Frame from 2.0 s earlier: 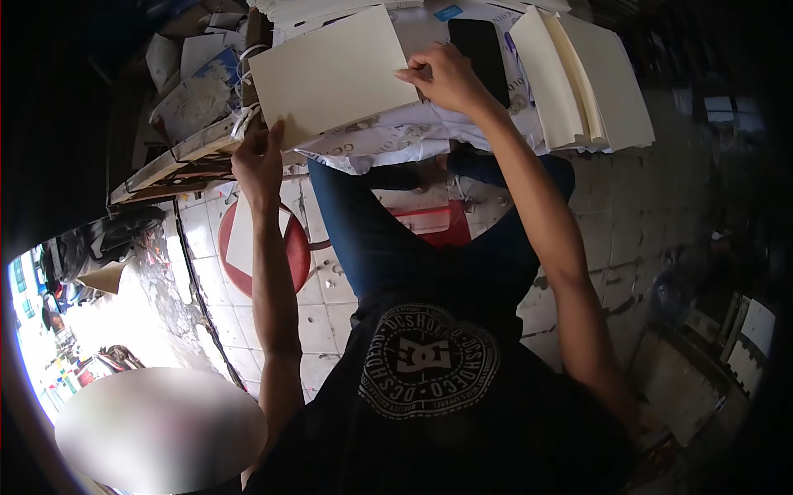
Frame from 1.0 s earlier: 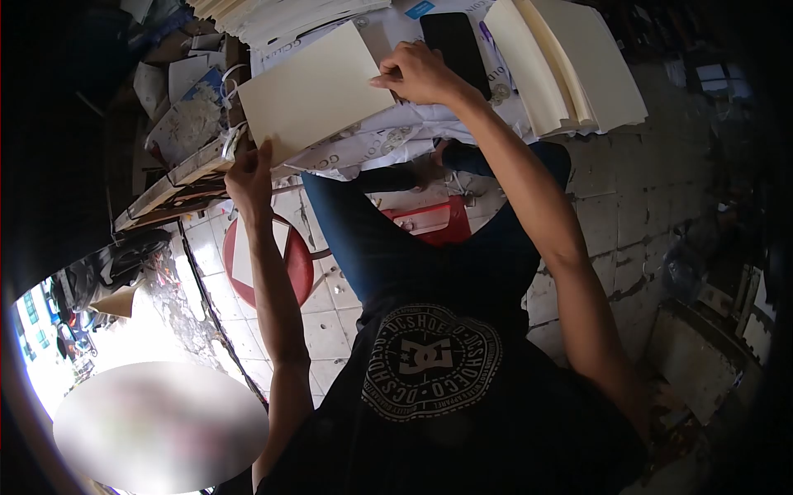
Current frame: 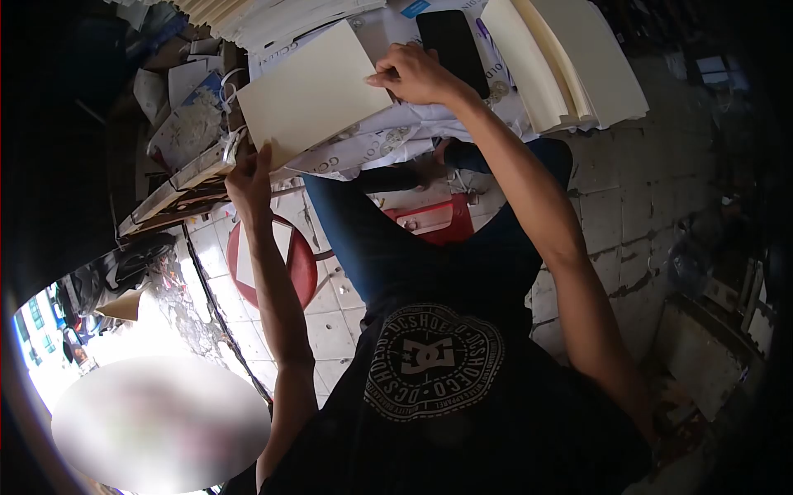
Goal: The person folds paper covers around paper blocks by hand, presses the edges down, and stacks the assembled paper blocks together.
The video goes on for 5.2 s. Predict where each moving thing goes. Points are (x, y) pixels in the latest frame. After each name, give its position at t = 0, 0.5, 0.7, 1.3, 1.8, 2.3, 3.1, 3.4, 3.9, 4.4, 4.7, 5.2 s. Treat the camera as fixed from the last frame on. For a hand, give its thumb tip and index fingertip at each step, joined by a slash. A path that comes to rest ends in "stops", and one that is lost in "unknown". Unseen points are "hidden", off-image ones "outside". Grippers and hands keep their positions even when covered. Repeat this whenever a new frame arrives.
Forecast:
cream paper block with small print: hidden hidden hidden hidden (361, 44) (361, 44) (361, 44) (360, 42) (261, 74) (317, 82) stops
left hand: (266, 145)/(263, 149) (267, 146)/(264, 152) (267, 147)/(264, 154) (268, 147)/(265, 155) (270, 149)/(264, 158) (280, 172)/(271, 165) (261, 161)/(264, 166) (266, 163)/(276, 180) (242, 168)/(248, 143) (271, 109)/(255, 114) (307, 30)/(293, 26) (390, 63)/(385, 44)
right hand: (369, 84)/(384, 80) (370, 85)/(385, 80) (370, 86)/(386, 81) (372, 85)/(388, 79) (373, 114)/(363, 79) (372, 117)/(363, 79) (372, 116)/(362, 79) (325, 147)/(318, 94) (347, 6)/outside (640, 100)/(651, 110) (646, 98)/(646, 98) (662, 92)/(663, 91)

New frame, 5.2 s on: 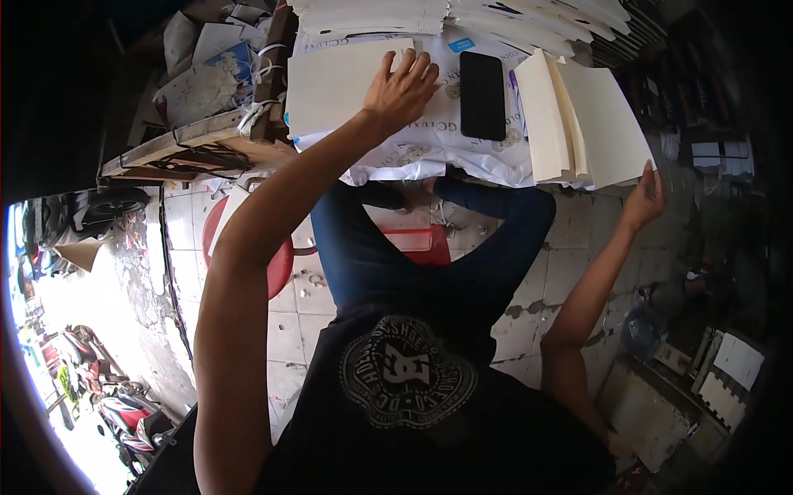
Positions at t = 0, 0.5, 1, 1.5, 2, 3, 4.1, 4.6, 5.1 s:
cream paper cover sheet: (610, 125) (529, 213) (430, 262) (588, 117) (467, 52) (361, 78) stops
left hand: (431, 86)/(432, 69) (404, 126)/(377, 76) (474, 244)/(476, 213) (203, 78)/(187, 72) (282, 140)/(278, 139) (288, 140)/(283, 133) (291, 139)/(286, 134) (284, 126)/(285, 140) (295, 127)/(301, 142)
right hand: (652, 166)/(652, 165) (636, 228)/(630, 209) (481, 231)/(479, 221) (663, 267)/(679, 225) (512, 109)/(512, 99) (417, 96)/(419, 90) (413, 93)/(415, 86) (412, 93)/(416, 87) (414, 88)/(424, 93)

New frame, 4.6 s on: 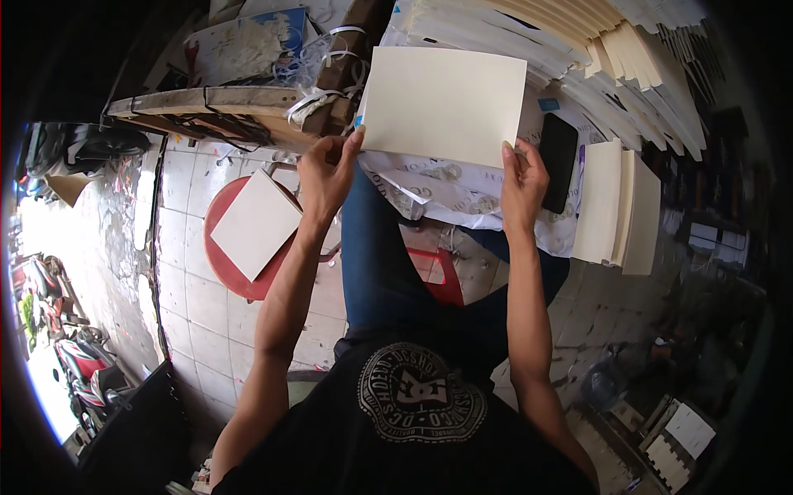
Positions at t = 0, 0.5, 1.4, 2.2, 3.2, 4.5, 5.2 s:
cream paper block with small print: (432, 106) (432, 106) (432, 106) (434, 132) (237, 195) (258, 270) (258, 270)
cream paper cover sheet: (444, 105) (447, 103) (447, 115) (440, 119) (237, 195) hidden hidden
small bundle of cream paper blocks: hidden hidden hidden hidden hidden (706, 184) (228, 208)
left hand: (360, 136)/(350, 148) (370, 140)/(366, 155) (367, 146)/(365, 165) (356, 157)/(363, 170) (242, 251)/(240, 231) (694, 274)/(755, 260) (238, 260)/(222, 250)
right hand: (505, 149)/(507, 142) (510, 146)/(517, 153) (499, 154)/(510, 152) (470, 180)/(493, 143) (555, 279)/(546, 265) (698, 217)/(724, 201) (426, 353)/(420, 316)

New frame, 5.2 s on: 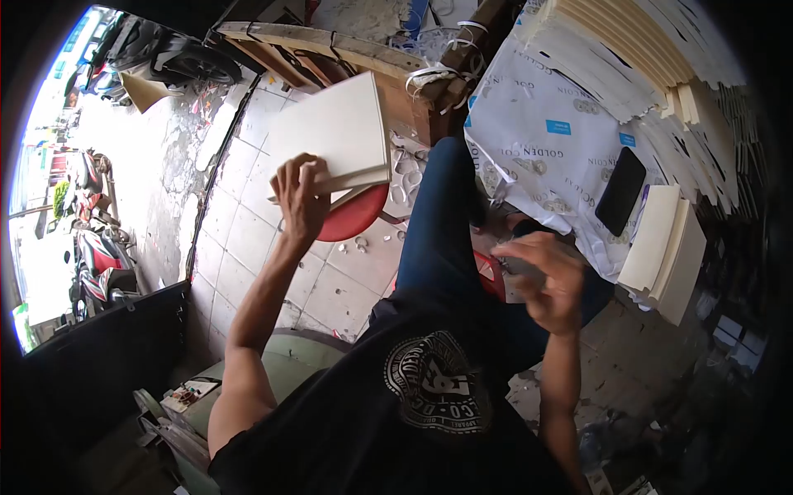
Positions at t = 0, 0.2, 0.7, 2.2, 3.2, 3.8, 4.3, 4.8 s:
cream paper block with small print: (347, 196) (347, 196) (361, 190) (323, 200) (342, 184) stops
cream covered paper block: (376, 171) (376, 171) (380, 189) (326, 208) (354, 196) stops
small bundle of cream paper blocks: (332, 134) (338, 160) (353, 164) (325, 197) (334, 183) stops
left hand: (326, 180)/(318, 163) (358, 209)/(342, 184) (318, 174)/(298, 178) (300, 225)/(271, 203) (273, 184)/(303, 195) (267, 173)/(277, 178) (701, 109)/(674, 103) (706, 114)/(673, 105)
right hand: (505, 282)/(506, 251) (390, 201)/(398, 174) (357, 160)/(371, 144) (361, 188)/(354, 139) (539, 262)/(536, 235) (692, 327)/(708, 304) (740, 195)/(727, 195) (748, 174)/(735, 168)

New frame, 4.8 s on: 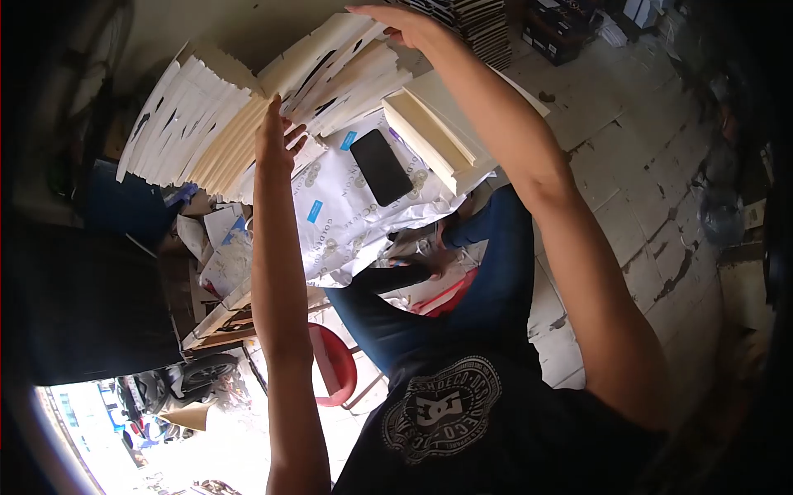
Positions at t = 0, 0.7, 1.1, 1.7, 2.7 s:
thick stack of cream paper blocks: (332, 59) (335, 71) (332, 83) (267, 215) (270, 224)
left hand: (276, 95)/(287, 116) (285, 95)/(284, 108) (276, 114)/(291, 119) (260, 252)/(248, 238) (265, 261)/(236, 252)
right hand: (349, 11)/(355, 25) (377, 34)/(388, 48) (392, 50)/(399, 52) (316, 205)/(307, 179) (319, 218)/(314, 176)

